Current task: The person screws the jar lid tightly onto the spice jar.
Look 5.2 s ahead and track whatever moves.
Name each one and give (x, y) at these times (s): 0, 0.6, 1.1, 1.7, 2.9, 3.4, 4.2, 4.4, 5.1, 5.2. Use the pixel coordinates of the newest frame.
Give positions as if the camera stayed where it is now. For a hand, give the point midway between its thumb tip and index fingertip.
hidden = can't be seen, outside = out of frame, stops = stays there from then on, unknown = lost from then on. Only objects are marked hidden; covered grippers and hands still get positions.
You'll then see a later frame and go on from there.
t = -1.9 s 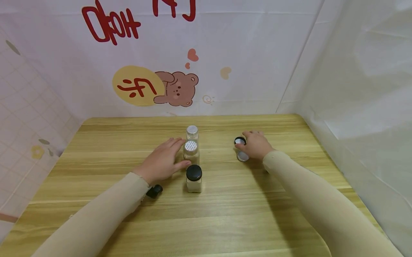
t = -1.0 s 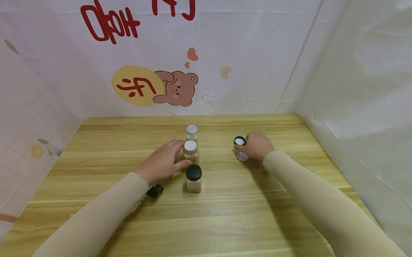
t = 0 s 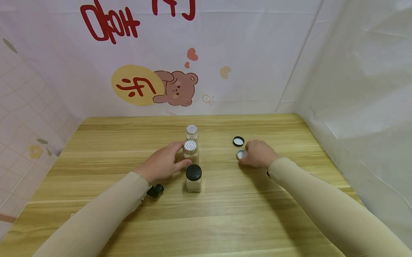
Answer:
silver metal jar lid: (242, 155) (241, 155) (240, 154) (234, 151) (214, 148) (208, 147) (204, 147) (204, 145) stops
right hand: (244, 157) (244, 158) (242, 158) (237, 154) (214, 152) (209, 151) (204, 150) (204, 150) (199, 147) (198, 147)

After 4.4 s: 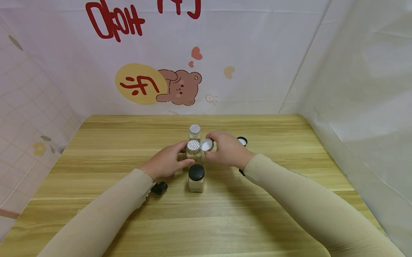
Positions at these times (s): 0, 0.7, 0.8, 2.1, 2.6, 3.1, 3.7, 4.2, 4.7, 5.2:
silver metal jar lid: (207, 145) (205, 143) (204, 143) (195, 144) stops
right hand: (207, 150) (202, 147) (201, 147) (195, 148) stops

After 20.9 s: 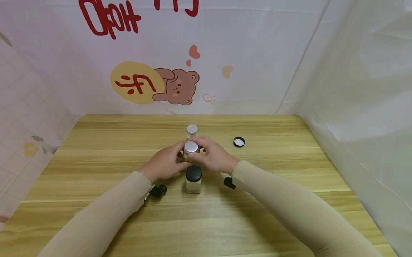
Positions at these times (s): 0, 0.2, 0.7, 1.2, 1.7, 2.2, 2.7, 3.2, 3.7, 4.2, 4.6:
left hand: (193, 154) (193, 154) (193, 154) (186, 156) (176, 142) (177, 137) (182, 132) (187, 132) (192, 133) stops
right hand: (187, 149) (187, 149) (189, 148) (196, 148) (213, 142) (228, 138) (236, 138) (239, 142) stops

